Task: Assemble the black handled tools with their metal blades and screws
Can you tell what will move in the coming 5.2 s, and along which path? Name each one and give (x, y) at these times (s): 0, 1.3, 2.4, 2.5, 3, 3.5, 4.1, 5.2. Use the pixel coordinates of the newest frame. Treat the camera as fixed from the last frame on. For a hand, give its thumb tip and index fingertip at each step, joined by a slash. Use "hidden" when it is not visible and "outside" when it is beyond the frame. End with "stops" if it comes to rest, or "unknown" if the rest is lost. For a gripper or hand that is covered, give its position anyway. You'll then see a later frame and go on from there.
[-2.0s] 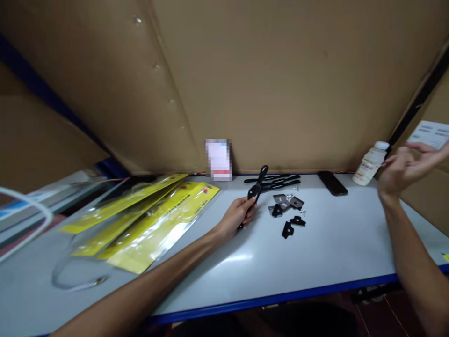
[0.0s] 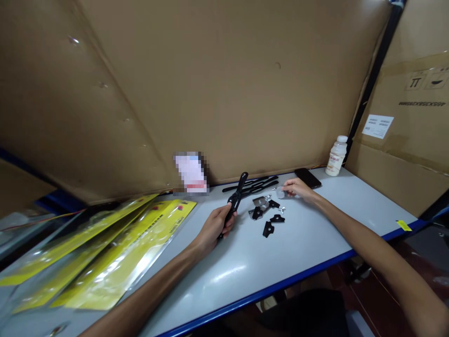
black tool handle: (234, 200) (253, 212) (246, 213) (244, 211) (243, 212) (241, 210) (241, 209) (247, 212)
square metal blade: (281, 193) (247, 211) (242, 211) (240, 208) (240, 208) (237, 209) (238, 207) (241, 208)
left hand: (236, 200)/(236, 215) (252, 212)/(251, 224) (248, 210)/(242, 222) (246, 208)/(239, 220) (245, 209)/(242, 219) (241, 211)/(236, 221) (242, 211)/(237, 221) (247, 209)/(241, 222)
right hand: (280, 188)/(284, 191) (256, 212)/(257, 214) (267, 193)/(266, 196) (275, 185)/(274, 188) (282, 187)/(280, 190) (284, 186)/(282, 188) (284, 187)/(282, 190) (272, 194)/(279, 200)

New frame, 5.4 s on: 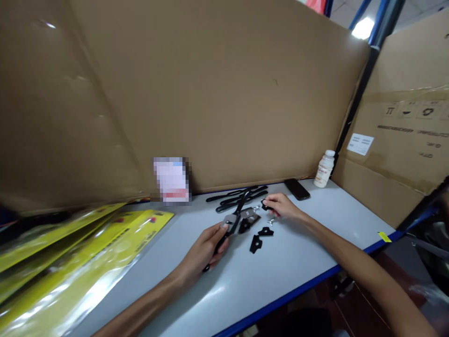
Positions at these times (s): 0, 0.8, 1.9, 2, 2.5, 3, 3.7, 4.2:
black tool handle: (234, 223) (236, 227) (233, 233) (234, 232) (236, 230) stops
black clamp plate: (265, 204) (253, 216) (237, 227) (238, 225) (239, 222) (242, 214) (247, 203) (247, 204)
left hand: (234, 223)/(224, 240) (235, 222)/(229, 237) (235, 224)/(231, 239) (235, 224)/(231, 238) (240, 228)/(233, 240) (243, 231)/(235, 239) (239, 231)/(230, 241) (237, 230)/(232, 239)
right hand: (262, 202)/(267, 208) (253, 217)/(254, 218) (240, 220)/(239, 220) (241, 218)/(239, 219) (238, 219)/(235, 220) (238, 225)/(242, 219) (247, 203)/(247, 198) (246, 207)/(252, 203)

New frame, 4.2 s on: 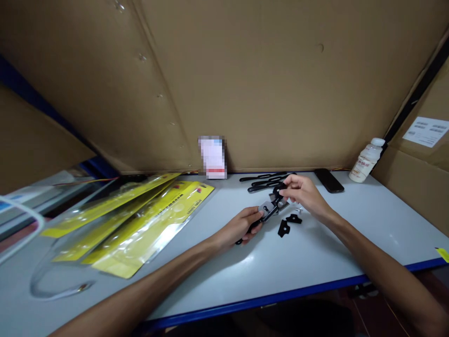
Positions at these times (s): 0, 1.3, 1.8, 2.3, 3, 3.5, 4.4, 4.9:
black tool handle: (269, 212) (267, 212) (267, 212) (267, 212) (261, 204) (269, 210) (269, 212) (268, 215)
square metal blade: (266, 208) hidden hidden hidden (257, 200) hidden hidden hidden
black clamp plate: (279, 189) (265, 208) (265, 207) (265, 209) (260, 201) (265, 206) stops
small silver screw: hidden hidden hidden hidden (293, 186) (295, 187) (268, 203) hidden
left hand: (267, 212)/(262, 220) (270, 212)/(263, 220) (269, 212)/(263, 221) (270, 212)/(267, 223) (260, 204)/(253, 215) (269, 210)/(258, 223) (270, 211)/(260, 223) (270, 212)/(263, 223)
right hand: (278, 192)/(284, 189) (268, 205)/(271, 206) (268, 204)/(269, 207) (268, 203)/(271, 212) (304, 179)/(302, 183) (293, 190)/(295, 188) (268, 202)/(268, 205) (268, 205)/(268, 211)

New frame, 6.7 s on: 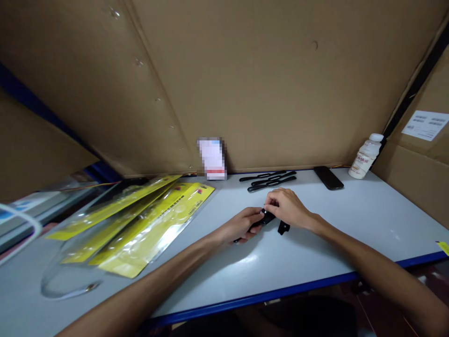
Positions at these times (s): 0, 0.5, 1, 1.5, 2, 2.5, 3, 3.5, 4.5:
black tool handle: (267, 216) (266, 219) (266, 219) (266, 218) (268, 218) (266, 219) (266, 219) (269, 216) (317, 175)
black clamp plate: (265, 213) (265, 213) (265, 213) (265, 213) (266, 213) (267, 213) (267, 213) (267, 213) (314, 174)
left hand: (267, 215)/(262, 220) (268, 215)/(263, 221) (266, 216)/(265, 221) (266, 216)/(265, 221) (266, 216)/(265, 221) (265, 217)/(266, 222) (268, 217)/(266, 222) (267, 218)/(266, 222) (254, 199)/(253, 205)
right hand: (267, 206)/(268, 210) (263, 210)/(271, 218) (265, 208)/(274, 220) (266, 206)/(272, 217) (269, 206)/(275, 216) (265, 209)/(273, 221) (264, 209)/(272, 221) (268, 214)/(268, 212) (316, 175)/(317, 181)

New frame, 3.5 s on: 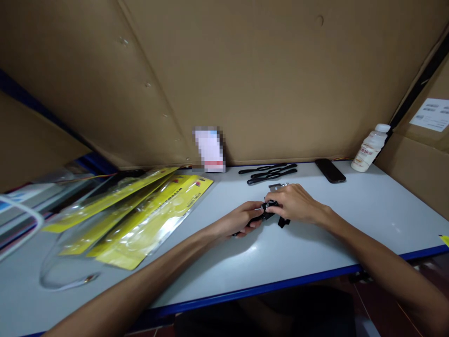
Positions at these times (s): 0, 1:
black tool handle: (269, 209) (318, 167)
black clamp plate: (267, 206) (315, 167)
left hand: (267, 211)/(266, 215) (254, 192)/(253, 198)
right hand: (268, 207)/(268, 205) (318, 168)/(319, 174)

